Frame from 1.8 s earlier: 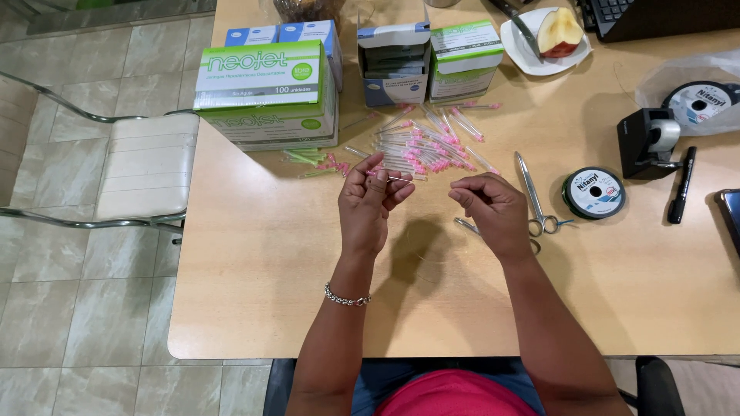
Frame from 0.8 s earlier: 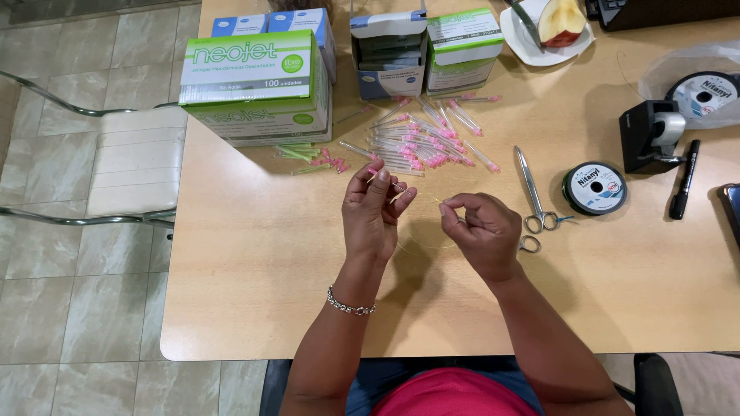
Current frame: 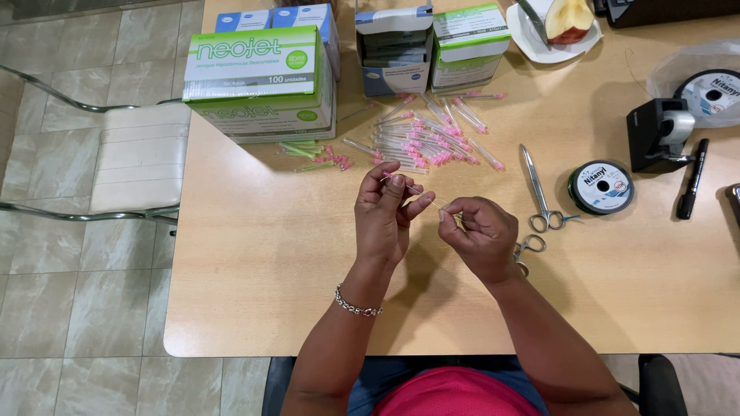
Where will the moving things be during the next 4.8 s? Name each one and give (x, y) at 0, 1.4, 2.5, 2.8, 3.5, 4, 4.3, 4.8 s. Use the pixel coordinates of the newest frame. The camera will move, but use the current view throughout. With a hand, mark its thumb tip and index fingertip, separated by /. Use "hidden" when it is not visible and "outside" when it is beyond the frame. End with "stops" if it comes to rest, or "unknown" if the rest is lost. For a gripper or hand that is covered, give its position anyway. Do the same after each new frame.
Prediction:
hypodermic needle with pink hub: (405, 187) (396, 183) (401, 185) (435, 197) (437, 196) (447, 208) stops
thin nylon thread: (435, 206) (431, 194) (424, 204) (442, 231) (454, 241) (455, 248) (461, 260) (456, 252)
left hand: (399, 177)/(396, 166) (392, 175)/(389, 164) (397, 177)/(361, 154) (443, 203)/(406, 161) (441, 196)/(432, 184) (452, 206)/(444, 195) stops
right hand: (443, 211)/(449, 209) (445, 203)/(436, 189) (430, 213)/(437, 208) (438, 205)/(448, 178) (502, 171)/(501, 159) (439, 195)/(443, 182) (496, 129)/(498, 122) (442, 188)/(444, 177)

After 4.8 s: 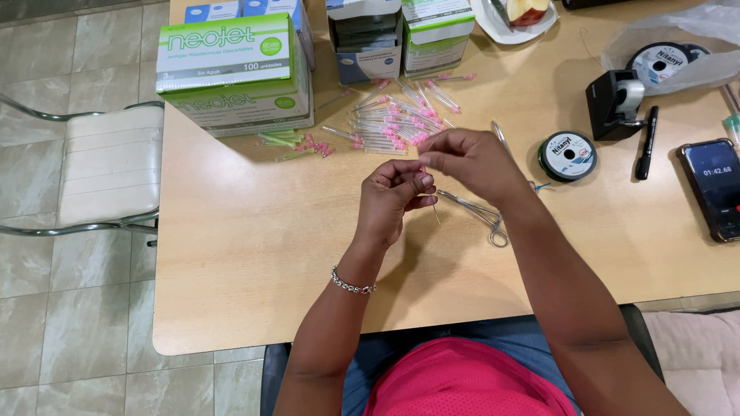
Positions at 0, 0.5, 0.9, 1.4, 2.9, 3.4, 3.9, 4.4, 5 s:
hypodermic needle with pink hub: (427, 183) (426, 183) (406, 170) (410, 162) (409, 151) stops
thin nylon thread: (438, 221) (435, 211) hidden hidden (464, 168) (467, 161) (462, 161) stops
curved steel forceps: (476, 211) (476, 211) (476, 211) (476, 211) (472, 216) (459, 212) (420, 197) (415, 190) (415, 193)
left hand: (430, 177)/(422, 166) (431, 177)/(422, 167) (401, 160)/(393, 153) (398, 159)/(388, 159) (399, 158)/(394, 153) (397, 156)/(397, 154) (390, 155)/(390, 157) stops
right hand: (420, 159)/(421, 149) (421, 146)/(423, 145) (422, 160)/(419, 157) (413, 179)/(423, 156) (498, 242)/(492, 214) (473, 248)/(483, 223) (410, 225)/(417, 222) (412, 220)/(414, 221) (409, 234)/(420, 227)

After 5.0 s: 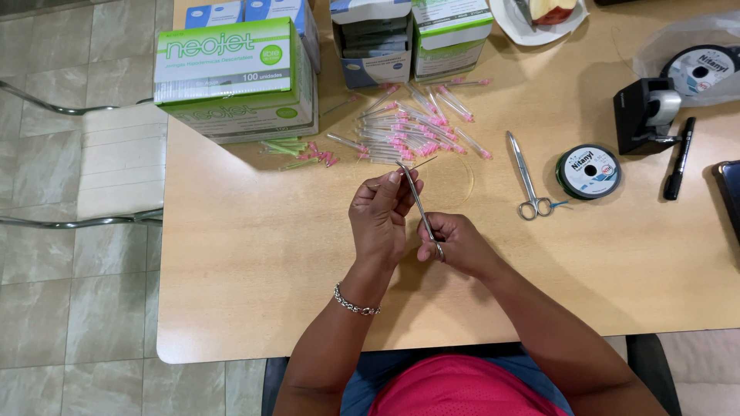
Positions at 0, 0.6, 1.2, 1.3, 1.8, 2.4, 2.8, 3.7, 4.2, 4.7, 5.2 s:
hypodermic needle with pink hub: (417, 165) (419, 164) (422, 166) (423, 165) (426, 167) (424, 170) (421, 175) (418, 183) (403, 169) (458, 185) hidden
thin nylon thread: (471, 178) (472, 178) (472, 178) (471, 176) (472, 181) (471, 181) (469, 181) (471, 184) (468, 186) (546, 175) (625, 164)
curved steel forceps: (421, 210) (422, 210) (423, 210) (423, 209) (426, 211) (426, 213) (429, 215) (430, 218) (452, 238) (445, 241) (445, 241)
left hand: (397, 174)/(395, 179) (399, 175)/(396, 180) (399, 174)/(397, 178) (399, 173)/(398, 174) (405, 175)/(410, 179) (404, 176)/(411, 181) (406, 178)/(413, 184) (409, 181)/(415, 184) (388, 170)/(399, 169) (436, 197)/(445, 199) (328, 161)/(340, 166)
right hand: (413, 254)/(425, 245) (410, 246)/(422, 242) (409, 244)/(420, 244) (409, 240)/(419, 242) (410, 240)/(423, 242) (416, 242)/(427, 249) (431, 246)/(434, 258) (415, 256)/(425, 251) (467, 282)/(471, 225) (450, 201)/(452, 195) (703, 140)/(706, 163)

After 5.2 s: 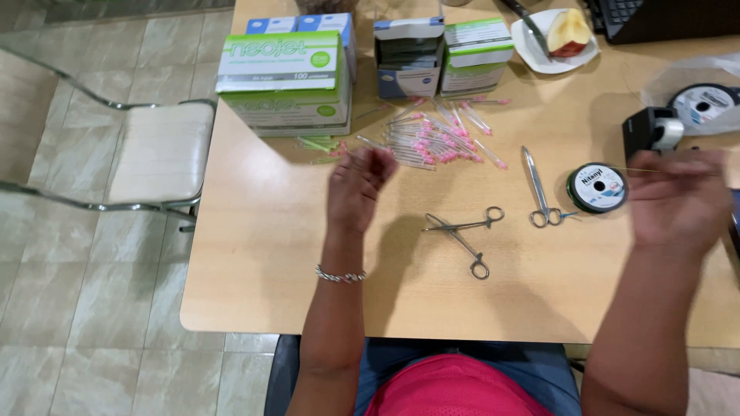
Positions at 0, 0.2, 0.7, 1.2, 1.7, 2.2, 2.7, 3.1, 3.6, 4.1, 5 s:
hypodermic needle with pink hub: hidden hidden hidden hidden hidden (437, 175) (427, 166) (428, 168) (444, 185) (459, 193) (465, 189)
thin nylon thread: (634, 170) hidden hidden hidden hidden hidden (460, 162) (485, 157) hidden hidden hidden
left hand: (365, 149)/(375, 154) (234, 166)/(240, 160) (335, 158)/(326, 136) (452, 182)/(450, 172) (439, 180)/(439, 172) (434, 177)/(435, 169) (422, 168)/(424, 163) (423, 168)/(426, 161) (444, 183)/(447, 177) (455, 198)/(457, 193) (457, 201)/(457, 194)
right hand: (704, 150)/(707, 169) (663, 130)/(664, 144) (507, 157)/(510, 160) (452, 180)/(461, 175) (452, 171)/(452, 139) (458, 186)/(458, 166) (494, 165)/(490, 160) (588, 127)/(586, 127) (467, 163)/(454, 165) (462, 175)/(456, 176) (465, 183)/(459, 183)

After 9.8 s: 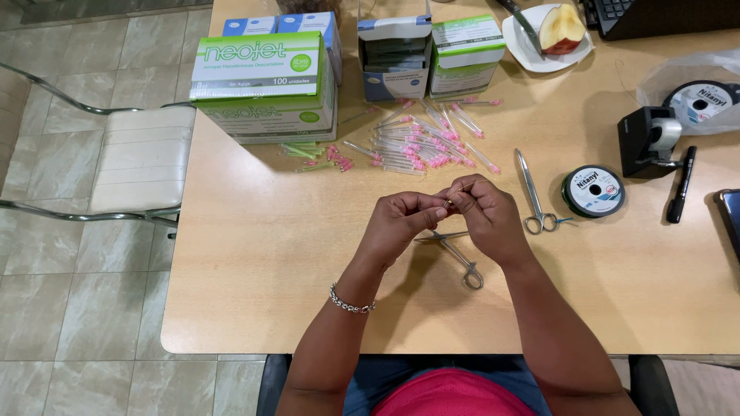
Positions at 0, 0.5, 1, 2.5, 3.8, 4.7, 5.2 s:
hypodermic needle with pink hub: (449, 203) (447, 205) (447, 204) (444, 206) (432, 205) (409, 186) (422, 190)
left hand: (446, 211)/(444, 208) (445, 213)/(443, 209) (443, 211)/(441, 207) (442, 211)/(442, 211) (432, 199)/(434, 194) (397, 173)/(396, 173) (411, 177)/(409, 177)
right hand: (454, 192)/(450, 196) (455, 192)/(449, 198) (455, 192)/(448, 192) (448, 197)/(446, 203) (460, 181)/(452, 177) (531, 231)/(533, 214) (542, 223)/(549, 210)

